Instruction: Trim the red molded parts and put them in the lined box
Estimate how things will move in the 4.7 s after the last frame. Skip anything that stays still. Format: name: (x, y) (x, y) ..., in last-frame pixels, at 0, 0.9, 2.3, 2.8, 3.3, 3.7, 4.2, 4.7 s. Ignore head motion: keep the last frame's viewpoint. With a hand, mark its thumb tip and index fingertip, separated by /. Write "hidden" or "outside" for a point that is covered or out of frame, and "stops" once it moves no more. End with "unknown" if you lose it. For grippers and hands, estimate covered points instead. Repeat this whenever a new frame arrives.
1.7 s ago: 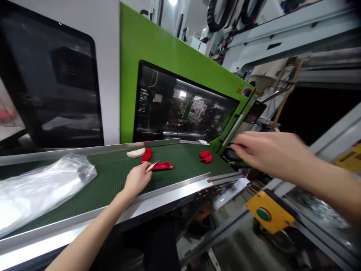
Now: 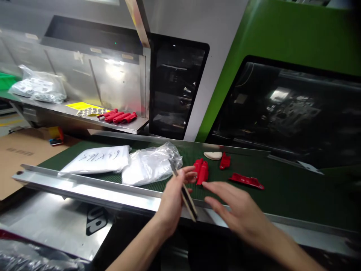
red molded plastic part: (247, 181) (231, 183) outside outside outside outside outside outside
slim trimming knife: (186, 196) (300, 238) outside outside outside outside (222, 262) outside
left hand: (182, 170)/(193, 171) (229, 169)/(228, 170) (186, 267)/outside (182, 248)/(186, 253) (191, 255)/(187, 259) outside outside outside
right hand: (208, 201)/(198, 185) (297, 235)/(289, 221) outside unknown

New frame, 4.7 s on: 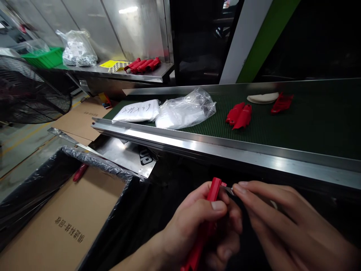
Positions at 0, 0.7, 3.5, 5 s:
red molded plastic part: (205, 224) (201, 226) (213, 120) (213, 120)
red molded plastic part: (281, 104) (281, 104) (234, 196) (202, 224)
slim trimming knife: (235, 192) (244, 192) hidden (223, 191)
left hand: (224, 200)/(237, 220) (214, 195)/(231, 206) (247, 179)/(242, 165) (206, 192)/(213, 194)

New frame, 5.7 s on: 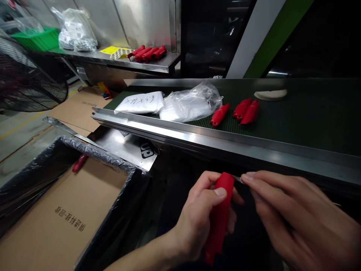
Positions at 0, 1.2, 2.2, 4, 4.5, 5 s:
red molded plastic part: (219, 217) (211, 179) (212, 201) (210, 240) (210, 239) (207, 237)
slim trimming knife: (244, 180) (257, 217) (244, 178) (266, 199) (281, 193) (296, 186)
left hand: (225, 189)/(230, 190) (209, 148)/(216, 158) (237, 191)/(228, 181) (218, 199)/(249, 226) (218, 199)/(250, 231) (220, 204)/(257, 242)
right hand: (262, 199)/(245, 182) (264, 229)/(247, 213) (260, 202)/(244, 177) (264, 224)/(254, 205) unknown

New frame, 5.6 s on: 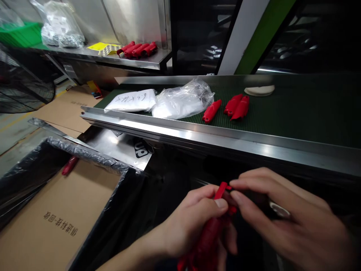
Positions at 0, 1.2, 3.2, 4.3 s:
red molded plastic part: (210, 233) (194, 174) hidden hidden
slim trimming knife: (276, 209) hidden (270, 127) (270, 127)
left hand: (225, 199)/(235, 208) (186, 147)/(203, 143) unknown

